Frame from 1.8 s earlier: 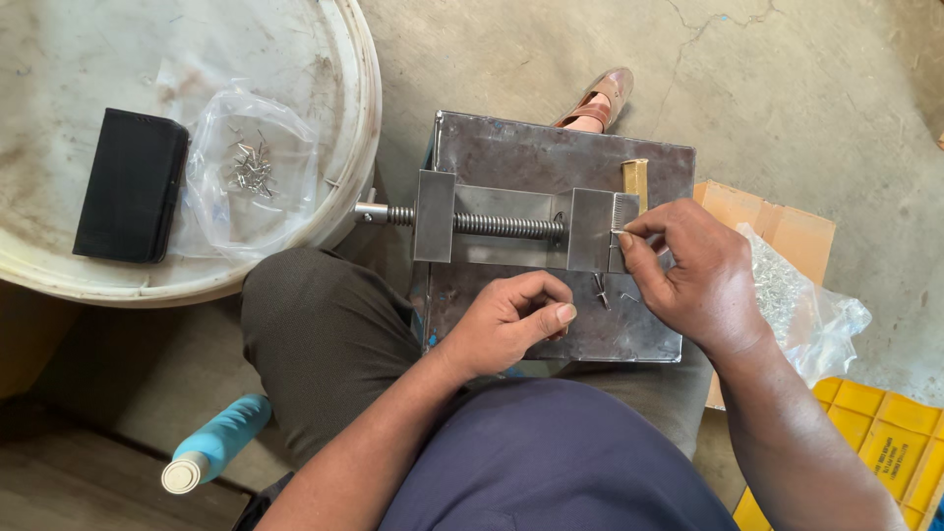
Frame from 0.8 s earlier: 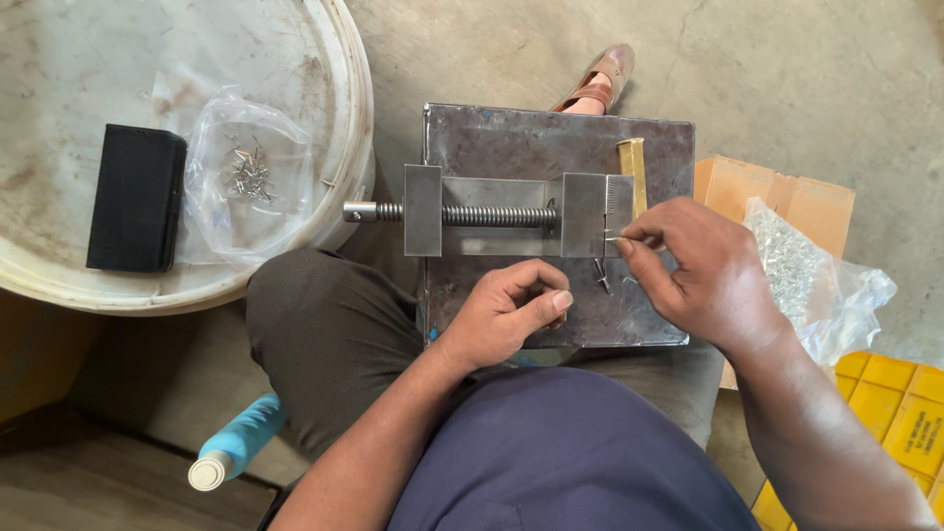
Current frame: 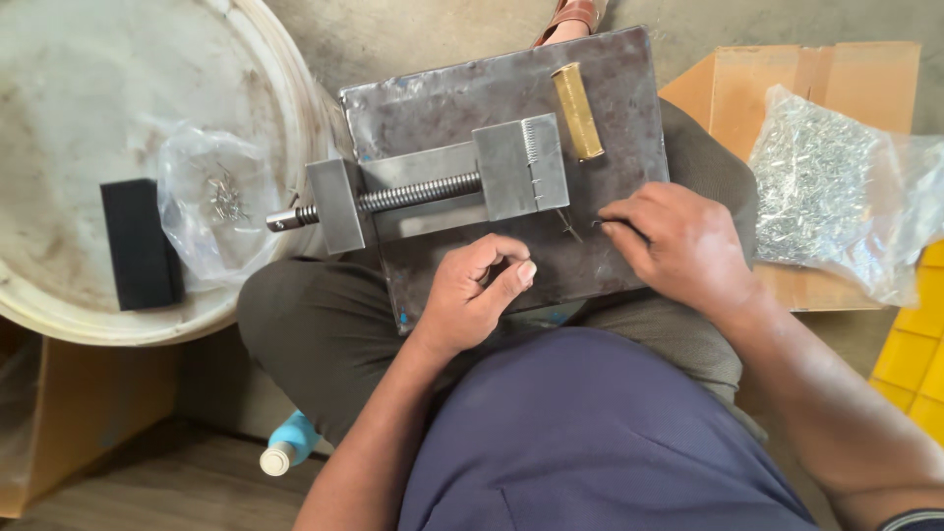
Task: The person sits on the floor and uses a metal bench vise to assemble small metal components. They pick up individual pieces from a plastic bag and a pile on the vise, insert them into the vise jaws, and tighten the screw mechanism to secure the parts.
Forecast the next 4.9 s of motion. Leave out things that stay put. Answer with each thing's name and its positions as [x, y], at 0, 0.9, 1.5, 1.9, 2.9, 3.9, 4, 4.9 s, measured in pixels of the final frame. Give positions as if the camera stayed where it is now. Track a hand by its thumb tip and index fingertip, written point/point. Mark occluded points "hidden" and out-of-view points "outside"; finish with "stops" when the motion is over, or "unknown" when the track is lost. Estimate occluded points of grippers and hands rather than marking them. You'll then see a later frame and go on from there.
small metal pin: [596, 223] [602, 228] [599, 236] [593, 244] [555, 286] [545, 203] stops
left hand: [529, 270]/[525, 266] [536, 269]/[524, 266] [534, 274]/[524, 267] [538, 275]/[527, 268] [555, 307]/[547, 302] [546, 296]/[543, 275] stops
right hand: [610, 227]/[610, 216] [612, 243]/[617, 229] [631, 236]/[621, 213] [596, 253]/[599, 241] [567, 288]/[565, 284] [558, 208]/[564, 196] [557, 209]/[559, 193] [579, 250]/[584, 233]

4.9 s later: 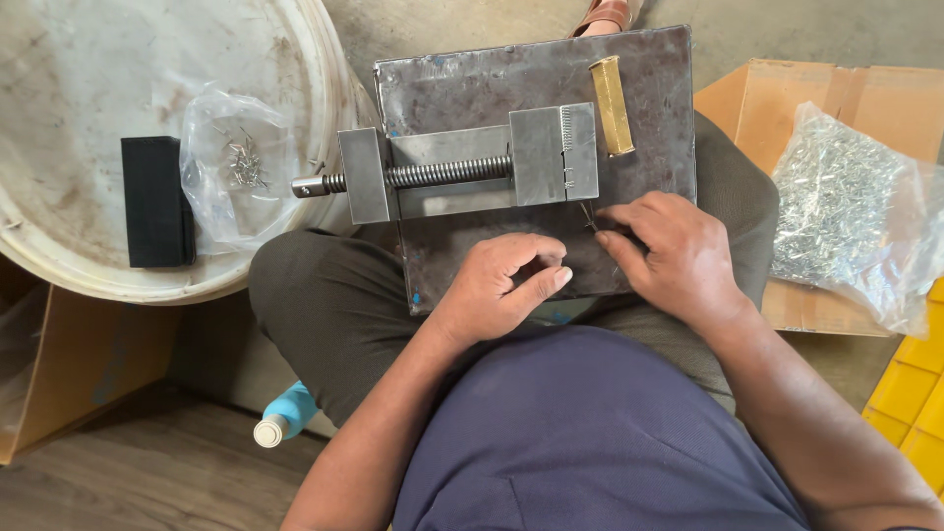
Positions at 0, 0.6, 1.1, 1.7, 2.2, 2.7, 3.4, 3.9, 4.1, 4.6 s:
small metal pin: [593, 226] [594, 227] [580, 257] [575, 174] [567, 170] [567, 170] [567, 170] hidden hidden hidden
small metal pin: hidden hidden hidden [604, 235] [604, 235] [604, 235] [618, 215] [616, 220] [613, 219] [577, 254]
left hand: [565, 276]/[559, 256] [585, 275]/[570, 252] [579, 268]/[567, 264] [577, 273]/[571, 249] [572, 273]/[569, 250] [573, 264]/[565, 247] [577, 266]/[568, 250] [577, 271]/[569, 255] [580, 271]/[569, 254] [583, 280]/[577, 258]
right hand: [602, 236]/[608, 218] [601, 227]/[607, 222] [593, 252]/[589, 247] [589, 180]/[599, 169] [594, 186]/[594, 167] [619, 234]/[621, 219] [630, 221]/[629, 214] [618, 226]/[621, 205] [615, 228]/[619, 212] [589, 252]/[591, 245]

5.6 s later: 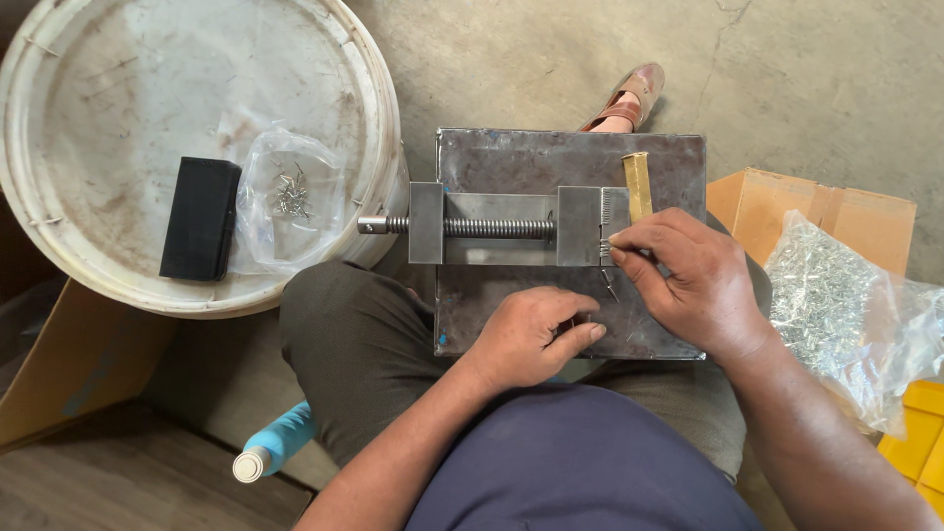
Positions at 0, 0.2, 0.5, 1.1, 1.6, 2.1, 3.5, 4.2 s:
small metal pin: [612, 292] [612, 292] [612, 292] [629, 264] [597, 304] [618, 286] [605, 238] hidden
small metal pin: [605, 277] [605, 277] [605, 277] [605, 277] [605, 277] [605, 277] [605, 277] [601, 310]
right hand: [618, 251]/[620, 240] [621, 256]/[618, 238] [642, 274]/[643, 259] [629, 270]/[634, 264] [610, 303]/[611, 300] [638, 288]/[642, 281] [632, 291]/[632, 277] [607, 309]/[612, 305]

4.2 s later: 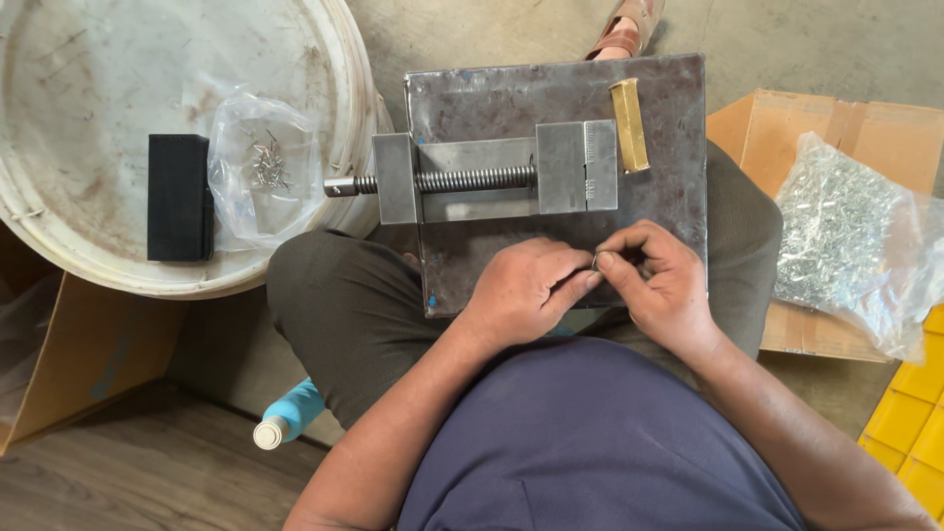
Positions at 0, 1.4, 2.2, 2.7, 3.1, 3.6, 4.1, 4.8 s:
large clear plastic bag of metal pins: [854, 240] [854, 240] [854, 240] [854, 240] [854, 240] [854, 240] [796, 248] [781, 248]
small metal pin: [594, 260] [557, 201] [558, 192] [556, 190] [560, 190] hidden hidden hidden
left hand: [596, 280]/[588, 267] [587, 287]/[583, 262] [586, 289]/[582, 266] [585, 291]/[582, 268] [587, 291]/[583, 267] [583, 277]/[577, 258] [504, 279]/[492, 270] [473, 284]/[449, 285]
right hand: [604, 259]/[609, 255] [608, 204]/[615, 197] [603, 198]/[611, 190] [600, 197]/[607, 189] [601, 200]/[607, 192] [654, 192]/[662, 175] [884, 268]/[884, 262] [773, 243]/[780, 238]

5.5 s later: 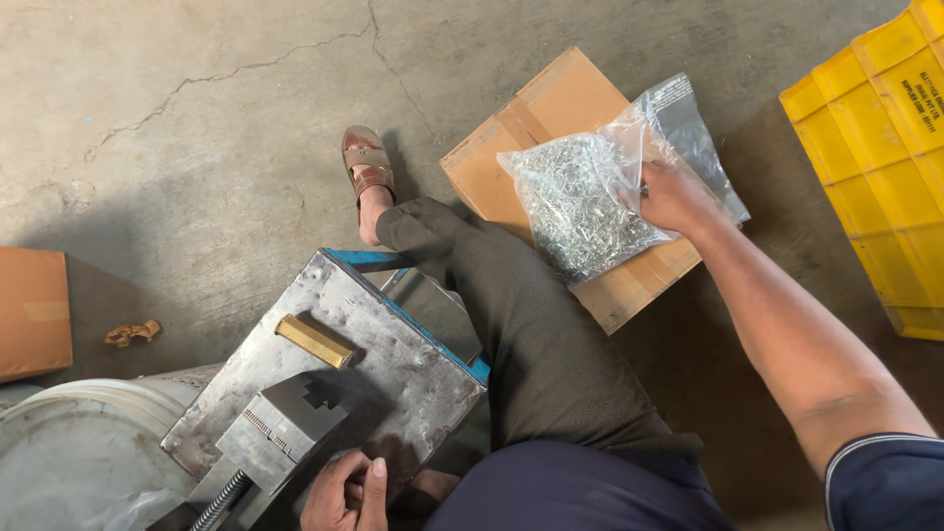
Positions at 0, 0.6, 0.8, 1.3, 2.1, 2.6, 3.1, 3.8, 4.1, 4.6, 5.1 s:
large clear plastic bag of metal pins: [608, 189] [593, 195] [594, 194] [602, 196] [608, 188] [596, 235] stops
handful of small metal pins: hidden hidden hidden hidden hidden [740, 147] [427, 450] [414, 445] [394, 454] [363, 478] [364, 478]
left hand: [379, 462]/[368, 462] [371, 464]/[359, 464] [372, 463]/[362, 466] [381, 462]/[369, 462] [385, 457]/[374, 458] [344, 489]/[361, 469] [362, 420]/[404, 406] [376, 422]/[399, 418] [356, 431]/[374, 429] [330, 461]/[334, 461] [334, 464]/[337, 462]
right hand: [620, 190]/[630, 172] [636, 184]/[634, 176] [629, 194]/[633, 181] [641, 174]/[641, 173] [676, 163]/[672, 165] [755, 114]/[743, 127] [407, 427]/[427, 439] [400, 463]/[385, 464] [438, 485]/[417, 478] [407, 508]/[378, 510] [384, 519]/[363, 515]

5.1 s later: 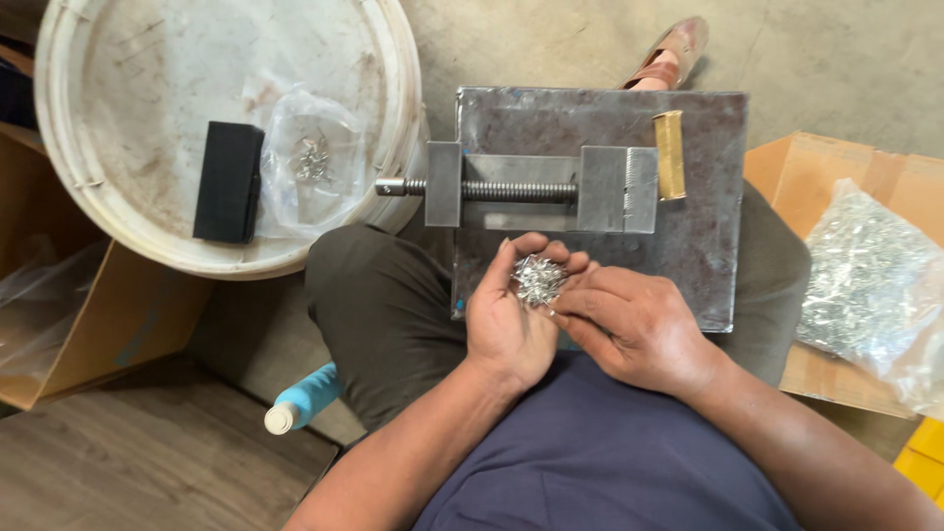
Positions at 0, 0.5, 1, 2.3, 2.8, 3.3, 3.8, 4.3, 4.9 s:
handful of small metal pins: [537, 279] [544, 293] [538, 292] [554, 299] [563, 309] [561, 316] [560, 319] [553, 305] [548, 300]
small metal pin: [550, 310] [583, 276] [636, 234] hidden hidden hidden hidden hidden hidden
small metal pin: hidden hidden hidden hidden [561, 287] [589, 271] [594, 276] [635, 235] [632, 214]
left hand: [505, 244]/[537, 244] [532, 243]/[555, 258] [533, 243]/[550, 264] [512, 229]/[582, 270] [541, 241]/[591, 290] [575, 271]/[586, 285] [574, 269]/[582, 287] [561, 257]/[575, 279] [539, 241]/[570, 274]
right hand: [564, 325]/[560, 304] [597, 286]/[590, 274] [648, 240]/[652, 231] [570, 289]/[555, 265] [570, 293]/[567, 277] [599, 276]/[602, 265] [605, 279]/[603, 272] [647, 236]/[656, 226] [642, 218]/[652, 207]

